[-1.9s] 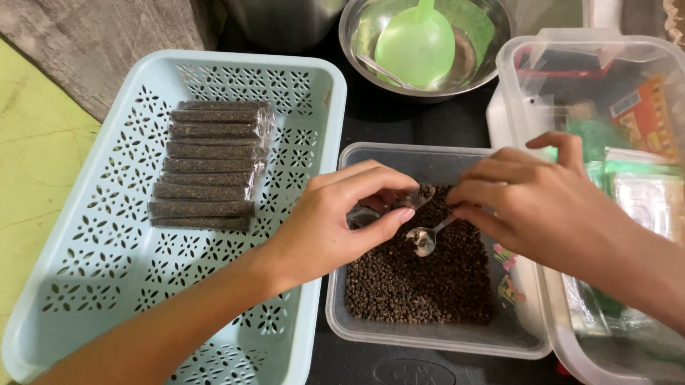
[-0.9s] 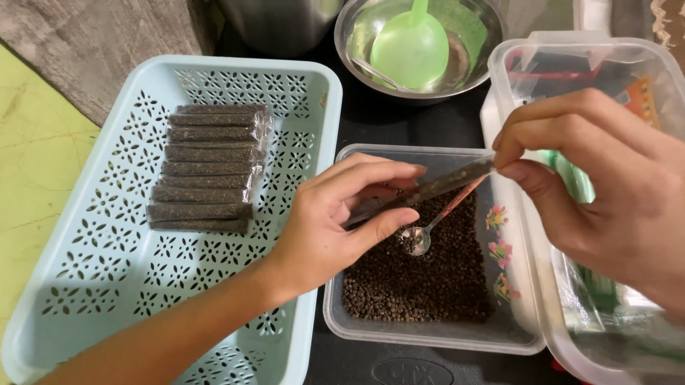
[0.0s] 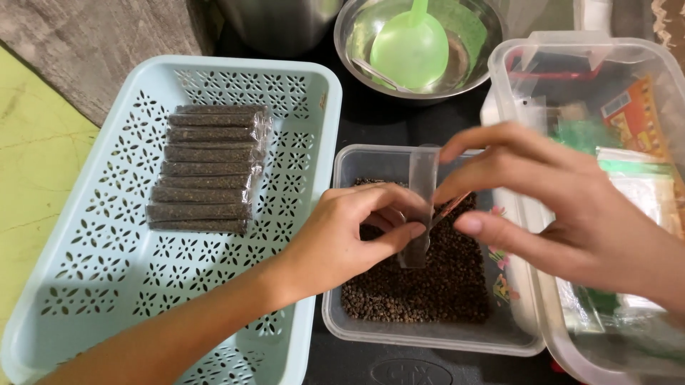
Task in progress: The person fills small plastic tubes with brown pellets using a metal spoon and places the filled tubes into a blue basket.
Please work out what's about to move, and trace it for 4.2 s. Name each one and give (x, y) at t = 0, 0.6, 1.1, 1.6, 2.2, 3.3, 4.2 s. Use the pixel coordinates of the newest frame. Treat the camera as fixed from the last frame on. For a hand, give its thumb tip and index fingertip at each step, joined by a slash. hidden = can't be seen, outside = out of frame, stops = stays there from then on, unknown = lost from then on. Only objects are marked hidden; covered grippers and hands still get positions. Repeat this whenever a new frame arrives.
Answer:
clear plastic tube with brown pellets: (417, 212) (450, 169) (451, 173) (448, 177) (463, 187) (439, 200) (379, 221)
left hand: (419, 232)/(429, 216) (411, 229)/(423, 191) (412, 238)/(424, 221) (408, 234)/(421, 195) (409, 239)/(430, 215) (402, 238)/(429, 195) (420, 249)/(428, 200)
right hand: (465, 222)/(437, 202) (548, 128)/(513, 104) (521, 179)/(476, 157) (517, 163)/(473, 143) (500, 159)/(530, 98) (583, 73)/(570, 53) (421, 228)/(422, 218)

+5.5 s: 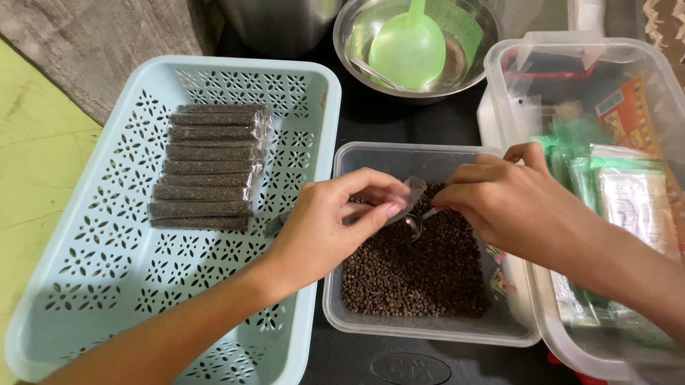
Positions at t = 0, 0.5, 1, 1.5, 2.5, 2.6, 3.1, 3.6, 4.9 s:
small metal spoon: (431, 213) (452, 149) (448, 141) (450, 158) (440, 182) (442, 168) (447, 149) (446, 141) (437, 190)
right hand: (451, 205)/(439, 206) (507, 125)/(486, 136) (507, 122)/(485, 132) (497, 140)/(475, 142) (474, 176)/(461, 175) (492, 155)/(473, 159) (506, 131)/(487, 135) (506, 130)/(486, 131) (478, 177)/(456, 184)

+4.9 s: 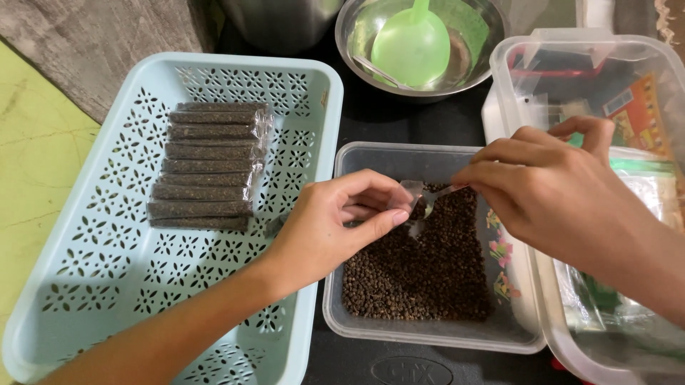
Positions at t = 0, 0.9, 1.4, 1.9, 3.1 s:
small metal spoon: (442, 192) (446, 150) (446, 147) (442, 149) (446, 172)
right hand: (484, 178)/(461, 185) (504, 133)/(485, 132) (504, 129)/(485, 131) (503, 135)/(485, 131) (496, 159)/(476, 163)

